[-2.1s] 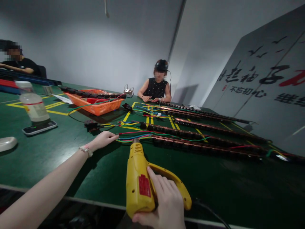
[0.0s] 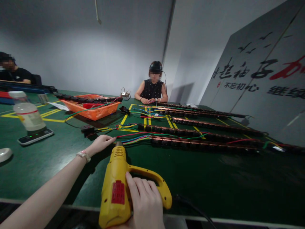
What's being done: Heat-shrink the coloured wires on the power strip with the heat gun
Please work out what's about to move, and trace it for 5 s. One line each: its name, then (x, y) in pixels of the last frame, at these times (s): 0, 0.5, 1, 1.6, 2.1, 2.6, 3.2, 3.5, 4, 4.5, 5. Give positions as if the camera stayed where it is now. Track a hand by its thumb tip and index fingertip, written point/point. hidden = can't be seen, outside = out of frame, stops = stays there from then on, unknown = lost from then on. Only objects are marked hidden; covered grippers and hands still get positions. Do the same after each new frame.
yellow heat gun: (119, 188) (151, 179) (150, 177) (123, 185) (101, 187) (122, 186) (150, 177) (138, 178) (106, 190) (114, 191) (149, 181)
right hand: outside/(126, 173) (137, 219)/(158, 173) (136, 207)/(159, 169) outside/(133, 173) (105, 193)/(109, 174) (137, 204)/(146, 195) (164, 196)/(173, 187) (150, 199)/(161, 187) (119, 214)/(131, 196) (127, 209)/(141, 197) (168, 197)/(170, 187)

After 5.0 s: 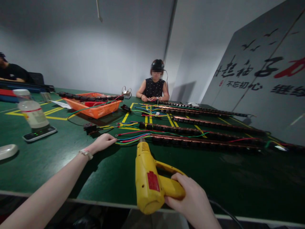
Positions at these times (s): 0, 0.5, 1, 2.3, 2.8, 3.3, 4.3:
yellow heat gun: (150, 178) (140, 179) (108, 188) (145, 175) (107, 186) (115, 186) (145, 173)
right hand: (168, 194)/(171, 184) (154, 197)/(161, 191) (119, 213)/(132, 196) (155, 197)/(166, 185) (117, 212)/(131, 189) (123, 208)/(139, 194) (154, 192)/(165, 183)

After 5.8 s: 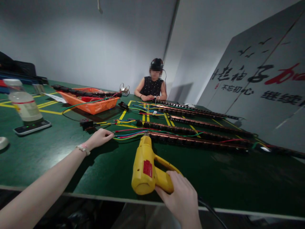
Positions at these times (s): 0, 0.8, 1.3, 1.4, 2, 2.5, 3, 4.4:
yellow heat gun: (146, 165) (121, 175) (108, 181) (108, 182) (114, 175) (119, 168) (139, 163) (125, 169)
bundle of coloured power strip wires: (127, 134) (132, 133) (131, 134) (131, 135) (132, 133) (132, 133) (127, 135) (134, 133)
left hand: (114, 135)/(107, 140) (115, 136)/(108, 142) (114, 137)/(115, 138) (112, 138)/(116, 137) (118, 133)/(119, 135) (118, 132)/(117, 134) (118, 135)/(117, 136) (121, 135)/(119, 138)
right hand: (155, 185)/(165, 176) (130, 197)/(144, 183) (118, 204)/(134, 185) (118, 205)/(134, 186) (123, 196)/(137, 180) (129, 185)/(141, 176) (149, 179)/(158, 172) (103, 210)/(130, 154)

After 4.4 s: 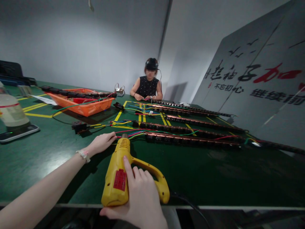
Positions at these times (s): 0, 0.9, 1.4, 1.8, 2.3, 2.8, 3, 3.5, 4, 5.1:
yellow heat gun: (121, 172) (119, 177) (138, 170) (145, 166) (129, 173) (119, 178) (123, 175) (136, 167) (127, 171) (128, 175)
bundle of coloured power strip wires: (131, 134) (129, 135) (127, 134) (128, 135) (129, 133) (128, 134) (130, 134) (123, 136) (124, 134) (129, 134)
right hand: (98, 219)/(126, 157) (100, 228)/(123, 160) (126, 211)/(141, 156) (134, 202)/(149, 154) (112, 219)/(133, 158) outside/(124, 161) (106, 227)/(127, 160) (125, 206)/(140, 154) (111, 215)/(132, 159) (113, 228)/(132, 159)

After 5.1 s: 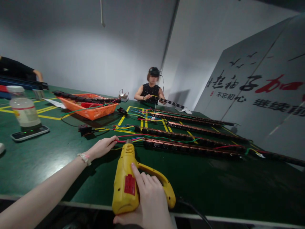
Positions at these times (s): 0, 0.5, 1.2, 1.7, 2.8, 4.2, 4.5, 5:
yellow heat gun: (129, 178) (140, 174) (117, 181) (122, 181) (133, 174) (124, 171) (134, 165) (135, 166)
bundle of coloured power strip wires: (131, 139) (128, 139) (131, 138) (130, 139) (123, 141) stops
left hand: (117, 141)/(119, 143) (118, 142)/(118, 144) (118, 141)/(118, 143) (117, 143)/(118, 144) (113, 141)/(112, 139) (112, 136)/(111, 142) (112, 135)/(110, 142) (111, 133)/(107, 141)
right hand: outside/(133, 163) (127, 212)/(146, 161) outside/(123, 166) outside/(127, 165) (120, 209)/(139, 160) (108, 208)/(131, 158) (120, 197)/(141, 154) (148, 180)/(150, 168)

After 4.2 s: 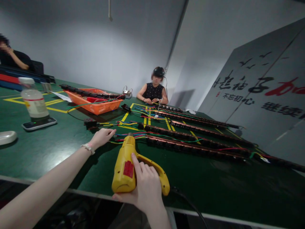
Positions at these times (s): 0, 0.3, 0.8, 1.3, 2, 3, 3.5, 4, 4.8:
yellow heat gun: (128, 165) (137, 160) (138, 161) (119, 166) (110, 169) (135, 163) (113, 167) (106, 168) (134, 161)
bundle of coloured power strip wires: (125, 136) (125, 136) (125, 136) (131, 135) (130, 135) (127, 136) (133, 135) (132, 136) (125, 137)
right hand: (112, 198)/(134, 154) (123, 189)/(145, 150) (150, 175)/(152, 164) (133, 186)/(136, 170) (121, 189)/(128, 171) (145, 183)/(150, 171) (121, 189)/(130, 172) (112, 190)/(124, 173) (143, 180)/(150, 169)

